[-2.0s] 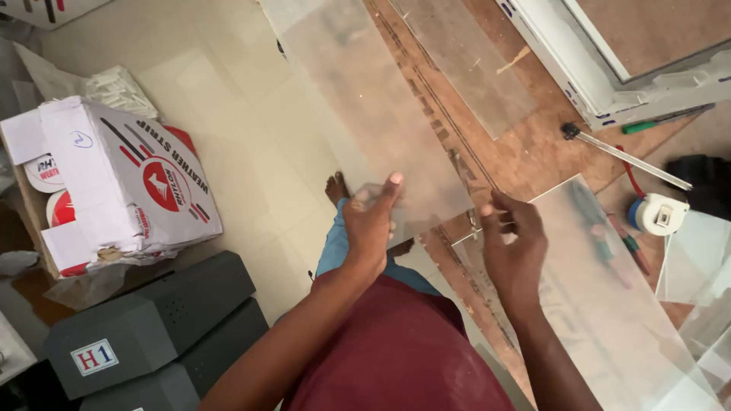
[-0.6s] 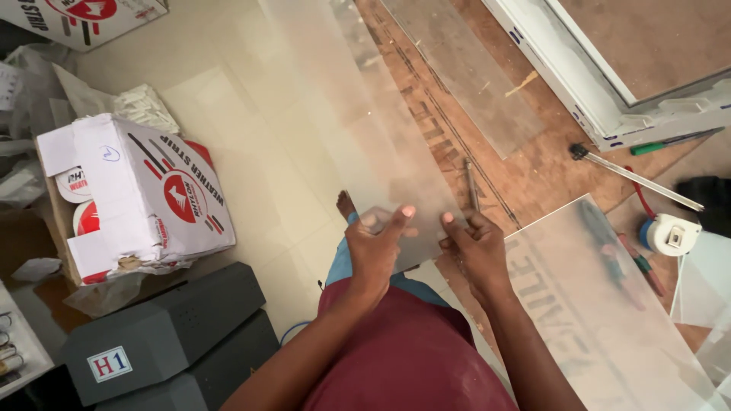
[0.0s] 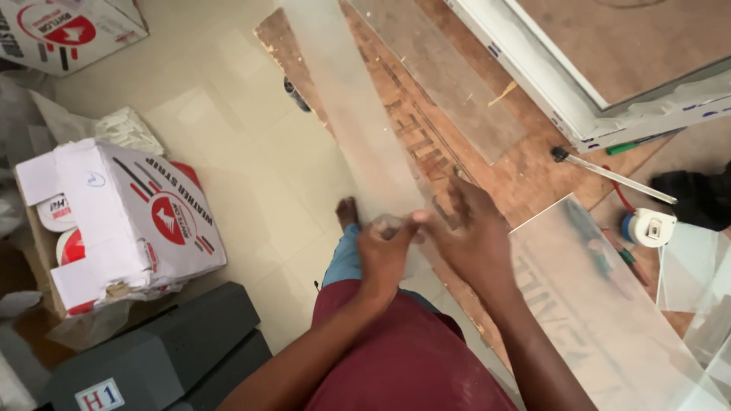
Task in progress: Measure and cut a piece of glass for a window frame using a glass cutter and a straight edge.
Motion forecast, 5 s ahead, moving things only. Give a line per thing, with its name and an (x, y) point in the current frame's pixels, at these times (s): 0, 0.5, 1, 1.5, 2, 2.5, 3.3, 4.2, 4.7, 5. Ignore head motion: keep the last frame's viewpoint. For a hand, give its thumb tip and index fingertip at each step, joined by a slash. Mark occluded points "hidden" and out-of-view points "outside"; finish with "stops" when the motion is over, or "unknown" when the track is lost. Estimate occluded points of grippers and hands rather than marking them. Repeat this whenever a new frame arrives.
frosted glass strip: (356, 114) (388, 52) outside outside outside outside outside (408, 60) (406, 80) outside
green marker pen: (645, 139) hidden hidden hidden hidden hidden hidden hidden (616, 243) (472, 172)
left hand: (417, 216)/(415, 228) (462, 179)/(460, 175) (452, 183)/(441, 162) (359, 7)/outside outside outside outside (378, 41)/(374, 48) (368, 65)/(353, 88) (415, 109)/(422, 88)
right hand: (416, 215)/(457, 175) (412, 148)/(427, 86) (448, 124)/(460, 69) (450, 127)/(464, 68) (508, 137)/(530, 78) (611, 118)/(614, 82) (558, 241)/(566, 238) (713, 156)/(724, 159) (615, 201)/(608, 212) (469, 144)/(461, 146)

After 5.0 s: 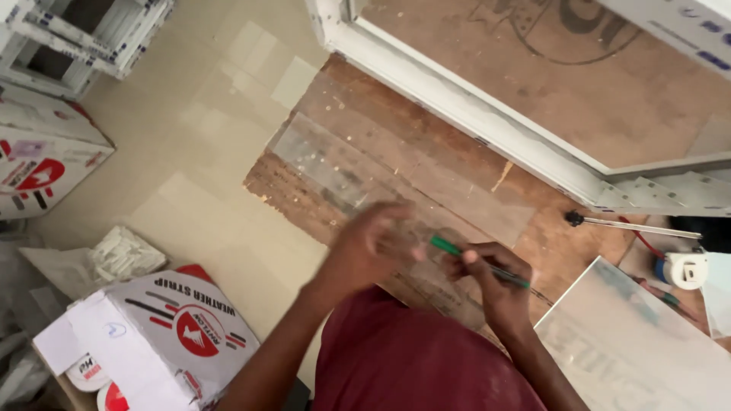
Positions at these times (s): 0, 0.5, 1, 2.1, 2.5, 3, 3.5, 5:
frosted glass strip: (383, 205) (383, 205) (383, 205) (383, 205) (383, 205) (383, 205) (394, 215) (441, 87)
green marker pen: (480, 261) (481, 260) (438, 236) (448, 185) (444, 173) (459, 180) (448, 228) (568, 154)
left hand: (420, 253)/(417, 221) (361, 264)/(361, 262) (369, 232)/(365, 225) (368, 231)/(365, 226) (368, 231)/(365, 226) (368, 232)/(365, 223) (377, 238)/(373, 224) (469, 98)/(482, 105)
right hand: (474, 252)/(464, 248) (458, 252)/(457, 241) (419, 231)/(417, 222) (426, 182)/(428, 177) (420, 171)/(421, 167) (434, 173)/(440, 171) (418, 261)/(433, 209) (551, 171)/(546, 149)

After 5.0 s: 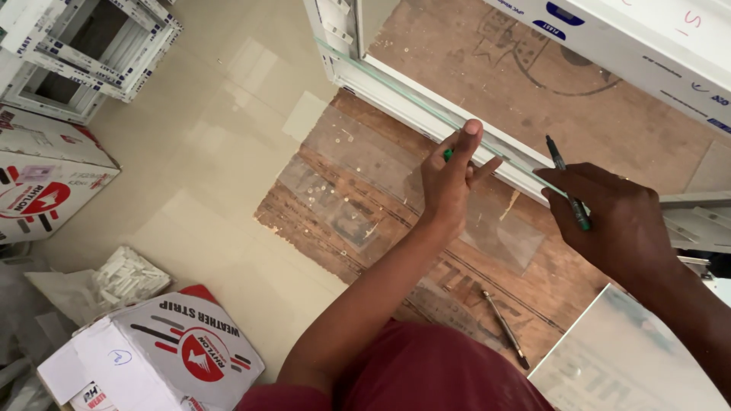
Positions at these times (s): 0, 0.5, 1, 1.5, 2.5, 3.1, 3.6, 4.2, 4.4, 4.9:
frosted glass strip: (445, 120) (452, 125) (491, 139) (513, 143) (493, 138) (491, 142) (490, 155) stops
frosted glass strip: (411, 183) (411, 183) (411, 183) (411, 183) (411, 183) (411, 183) (411, 183) (400, 174) (421, 163) (468, 146)
green marker pen: (568, 183) (568, 180) (548, 175) (560, 173) (544, 175) (539, 186) (507, 227) (504, 227) (545, 226) (635, 215)
left hand: (472, 128)/(483, 133) (470, 125)/(477, 141) (448, 122)/(463, 119) (456, 112)/(472, 117) (460, 112)/(467, 117) (464, 126)/(452, 143) (282, 97)/(252, 100) (293, 103)/(282, 115) (297, 89)/(305, 110) (440, 121)/(431, 108)
right hand: (551, 198)/(546, 177) (558, 193)/(549, 176) (550, 190)/(541, 164) (553, 196)/(556, 172) (546, 195)/(541, 171) (537, 201)/(529, 185) (482, 262)/(499, 232) (508, 245)/(497, 232) (543, 249)/(539, 235) (614, 249)/(609, 232)

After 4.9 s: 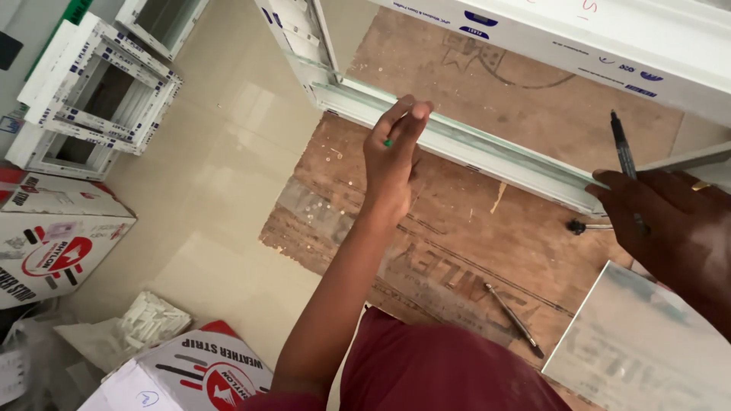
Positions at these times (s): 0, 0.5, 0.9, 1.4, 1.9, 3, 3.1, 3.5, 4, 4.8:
frosted glass strip: (457, 131) (466, 126) (460, 118) (486, 120) (481, 113) (476, 117) (493, 119) stops
green marker pen: (627, 169) (632, 166) (623, 142) (597, 180) (611, 161) (597, 158) (595, 184) (528, 290) (494, 322) (391, 286)
left hand: (421, 109)/(418, 102) (427, 107)/(429, 107) (414, 99)/(423, 103) (420, 87)/(417, 86) (416, 74)/(421, 76) (424, 99)/(416, 117) (395, 109)/(420, 135) (447, 227)/(479, 216) (488, 316)/(488, 276) (406, 312)/(392, 271)
right hand: (613, 206)/(604, 189) (608, 196)/(611, 183) (598, 179)/(605, 163) (587, 183)/(590, 178) (593, 169)/(602, 161) (594, 171)/(586, 162) (580, 204)/(579, 192) (534, 295)/(509, 275) (477, 320)/(463, 314) (505, 332)/(512, 313)

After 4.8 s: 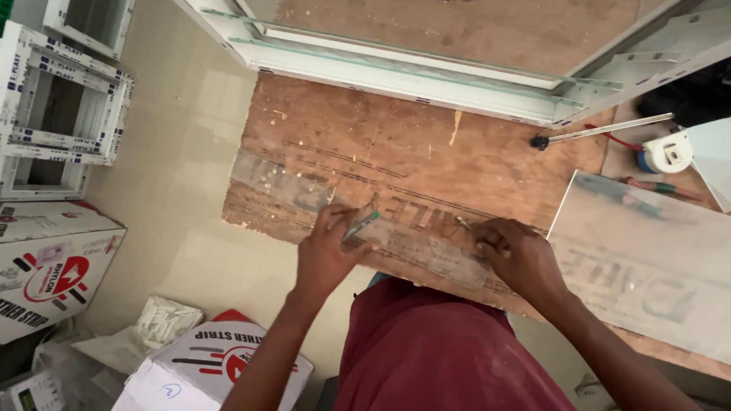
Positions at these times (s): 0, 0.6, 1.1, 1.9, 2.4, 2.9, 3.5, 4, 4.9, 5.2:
narrow frosted glass offcut: (360, 223) (354, 204) (332, 193) (472, 230) outside outside outside outside outside outside
wide frosted glass sheet: (657, 268) (657, 268) (657, 268) (657, 268) (657, 268) (665, 256) (703, 279) (683, 285) (649, 271) (645, 276)
green marker pen: (359, 226) (216, 157) (200, 129) (316, 96) (588, 200) (569, 186) (612, 194) (550, 218) (471, 274) (462, 277)
metal glass cutter: (480, 237) (533, 154) stops
left hand: (378, 248)/(357, 211) (250, 162)/(213, 158) (229, 139)/(219, 147) (311, 85)/(323, 123) (611, 216)/(590, 196) (595, 201)/(558, 210) (634, 204)/(607, 222) (571, 225)/(553, 230) (494, 272)/(480, 271) (484, 272)/(473, 273)
right hand: (481, 246)/(485, 226) (434, 269)/(431, 220) (431, 247)/(431, 212) (599, 346)/(629, 303) outside outside outside outside outside outside

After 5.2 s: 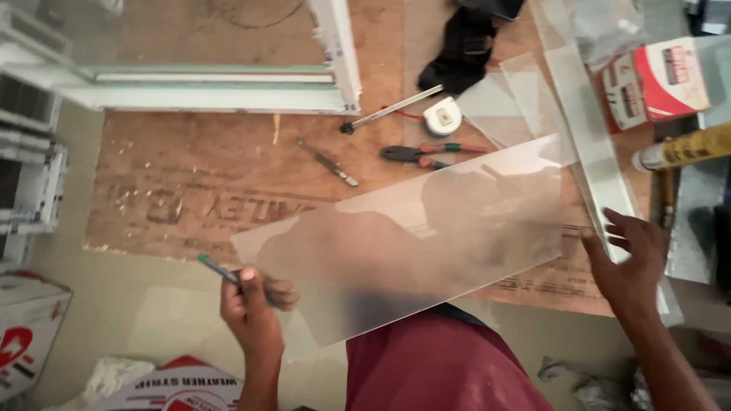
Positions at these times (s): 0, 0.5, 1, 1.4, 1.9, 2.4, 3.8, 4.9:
narrow frosted glass offcut: (594, 148) (594, 148) (594, 148) (594, 148) (594, 148) (594, 148) (594, 148) (654, 173)
wide frosted glass sheet: (411, 245) (372, 244) (246, 251) (251, 243) (252, 236) (254, 237) (237, 226) (237, 226)
green marker pen: (234, 280) (166, 253) (86, 210) (101, 202) (102, 199) (103, 195) hidden hidden
left hand: (247, 272)/(259, 275) (185, 246)/(192, 256) (99, 215)/(105, 220) (110, 209)/(113, 215) (112, 207)/(115, 215) (115, 203)/(118, 215) (307, 216)/(307, 197) (482, 250)/(484, 225)
right hand: (586, 235)/(606, 210) (495, 229)/(502, 210) (339, 272)/(347, 257) (320, 260)/(333, 249) (332, 249)/(344, 233) (336, 256)/(345, 253) (608, 235)/(641, 226) (643, 256)/(683, 241)

